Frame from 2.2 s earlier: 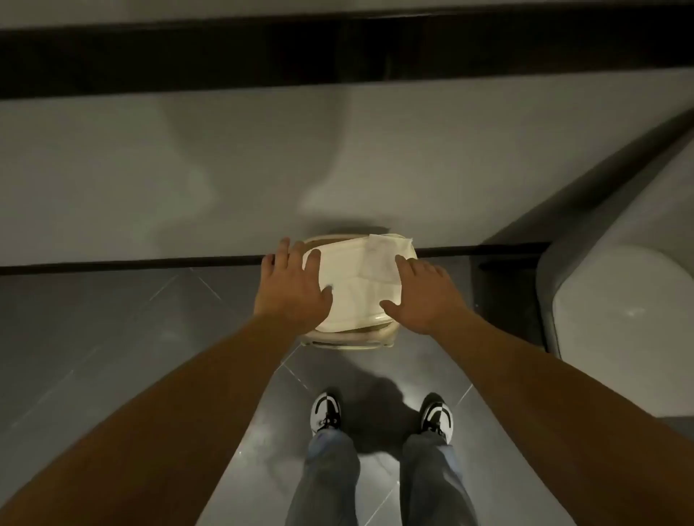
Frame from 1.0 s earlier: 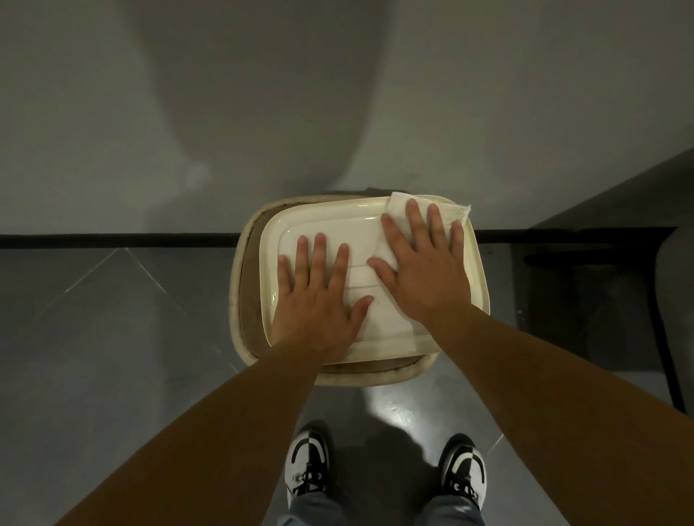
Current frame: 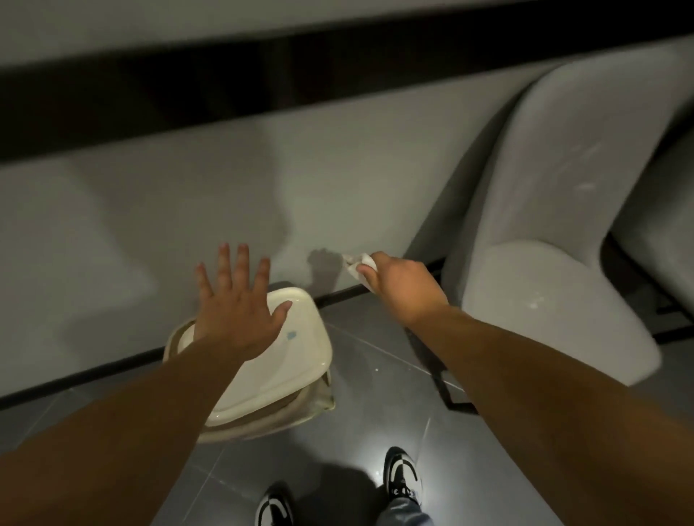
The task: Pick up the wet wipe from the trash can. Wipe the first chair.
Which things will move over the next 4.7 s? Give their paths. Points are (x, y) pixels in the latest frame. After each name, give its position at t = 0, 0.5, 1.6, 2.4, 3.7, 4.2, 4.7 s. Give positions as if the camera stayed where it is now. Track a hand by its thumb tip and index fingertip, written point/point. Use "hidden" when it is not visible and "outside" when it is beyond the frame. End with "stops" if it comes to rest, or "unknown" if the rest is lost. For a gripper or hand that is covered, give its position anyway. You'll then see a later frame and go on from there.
white wet wipe: (361, 267) (600, 242) (687, 221) outside (602, 257) (539, 269) (521, 269)
left hand: (289, 297)/(262, 252) (551, 282)/(546, 216) (611, 274)/(591, 228) outside/(648, 285) (572, 339)/(531, 315) (522, 340)/(491, 323) (512, 339)/(483, 324)
right hand: (360, 262)/(371, 262) (616, 238)/(615, 246) outside outside (613, 254)/(609, 257) (534, 301)/(521, 278) (509, 270)/(513, 243)

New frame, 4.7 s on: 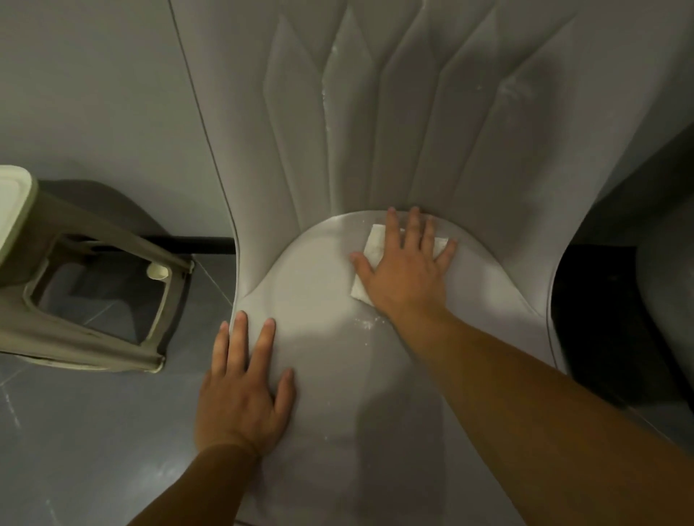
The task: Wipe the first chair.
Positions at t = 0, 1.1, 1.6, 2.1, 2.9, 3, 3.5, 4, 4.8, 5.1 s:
white wet wipe: (395, 260) (355, 364) (303, 256) (404, 225) (353, 405) (361, 406) (389, 329) (435, 273) (486, 337) (462, 262)
left hand: (291, 365)/(269, 323) (260, 333)/(226, 317) (255, 332)/(235, 330) (260, 332)/(236, 334) (253, 333)/(233, 318) (256, 332)/(231, 316) (272, 338)/(230, 303) (276, 338)/(231, 304) stops
right hand: (358, 250)/(395, 211) (304, 402)/(322, 330) (281, 274)/(288, 239) (378, 239)/(408, 211) (333, 455)/(324, 392) (340, 450)/(332, 387) (350, 361)/(364, 307) (393, 293)/(415, 251) (449, 361)/(465, 307) (426, 284)/(459, 244)

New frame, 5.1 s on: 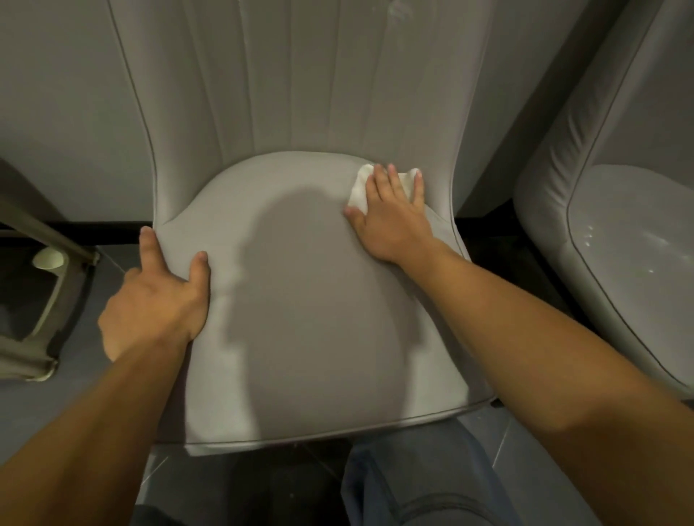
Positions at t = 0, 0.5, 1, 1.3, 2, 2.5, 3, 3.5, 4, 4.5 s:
white wet wipe: (380, 188) (422, 278) (408, 222) (446, 329) (304, 211) (283, 288) (261, 214) (255, 347) (213, 236) (171, 377)
left hand: (201, 252)/(144, 226) (200, 253)/(145, 227) (200, 254)/(143, 226) (202, 254)/(143, 228) (194, 258)/(146, 228) (187, 271)/(152, 235) (171, 292)/(145, 256) (182, 151)/(88, 123) (190, 101)/(138, 104) (180, 104)/(136, 96)
right hand: (350, 207)/(376, 176) (385, 309)/(399, 253) (379, 242)/(392, 208) (407, 383)/(415, 308) (263, 241)/(269, 211) (241, 330)/(248, 276) (222, 243)/(227, 212) (214, 390)/(215, 329) (153, 266)/(168, 221) (132, 463)/(127, 393)

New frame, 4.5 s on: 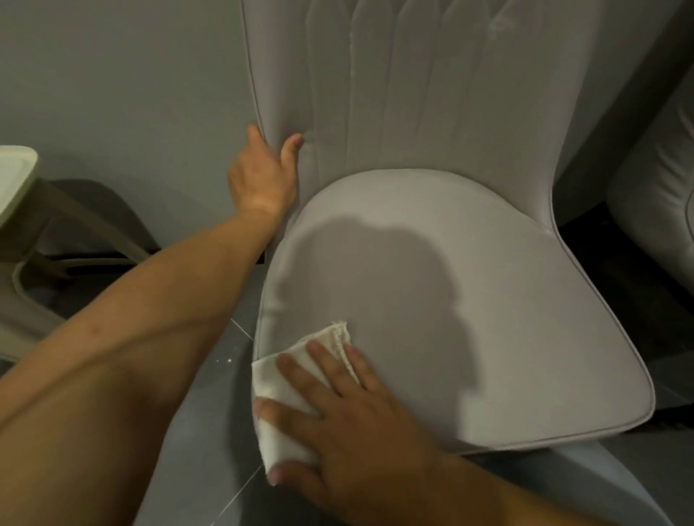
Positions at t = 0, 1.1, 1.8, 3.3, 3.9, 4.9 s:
white wet wipe: (301, 388) (417, 136) (343, 79) (250, 74) outside outside
left hand: (292, 133)/(251, 130) (306, 191)/(278, 214) (281, 177)/(277, 207) (267, 181)/(278, 199) (284, 176)/(256, 168) (284, 19)/(247, 44)
right hand: (279, 473)/(264, 403) (423, 129)/(410, 122) (311, 131)/(322, 60) (256, 134)/(262, 119) outside outside

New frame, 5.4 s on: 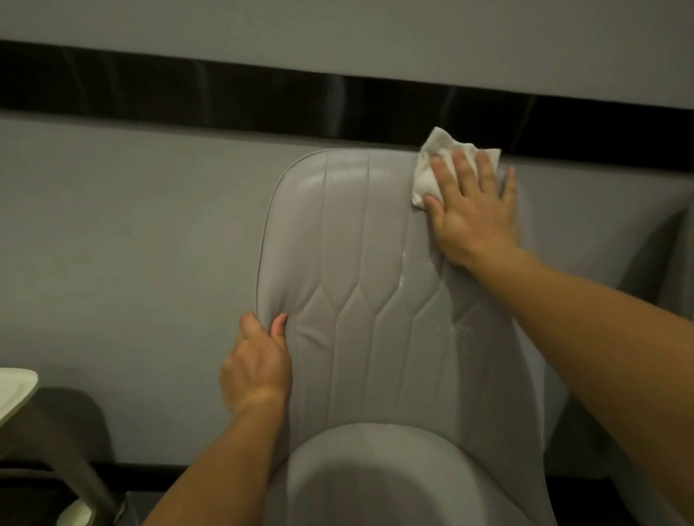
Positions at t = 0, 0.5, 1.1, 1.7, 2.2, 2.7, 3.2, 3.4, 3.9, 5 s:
white wet wipe: (452, 170) (341, 215) (371, 318) (437, 223) (458, 280) (484, 370) (477, 211) (494, 277) (539, 431) (491, 415)
right hand: (430, 194)/(440, 155) (332, 256)/(320, 217) (343, 358)/(351, 313) (398, 267)/(419, 217) (429, 323)/(442, 270) (457, 430)/(474, 365) (442, 252)/(459, 197) (454, 321)/(472, 269) (501, 479)/(539, 414) (494, 456)/(476, 413)

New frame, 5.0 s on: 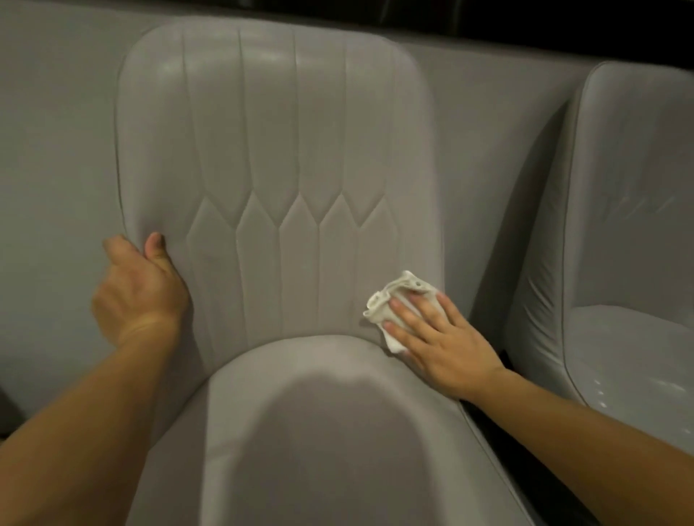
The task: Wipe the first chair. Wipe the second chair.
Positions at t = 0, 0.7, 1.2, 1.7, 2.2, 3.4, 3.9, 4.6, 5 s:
white wet wipe: (401, 310) (350, 289) (379, 358) (377, 363) (427, 409) hidden hidden outside outside
left hand: (148, 236)/(127, 260) (145, 236)/(123, 258) (147, 235)/(123, 255) (157, 234)/(109, 241) (149, 325)/(124, 320) unknown
right hand: (405, 344)/(388, 311) (361, 325)/(337, 296) (360, 375)/(354, 370) (346, 388)/(357, 357) (408, 435)/(405, 421) unknown

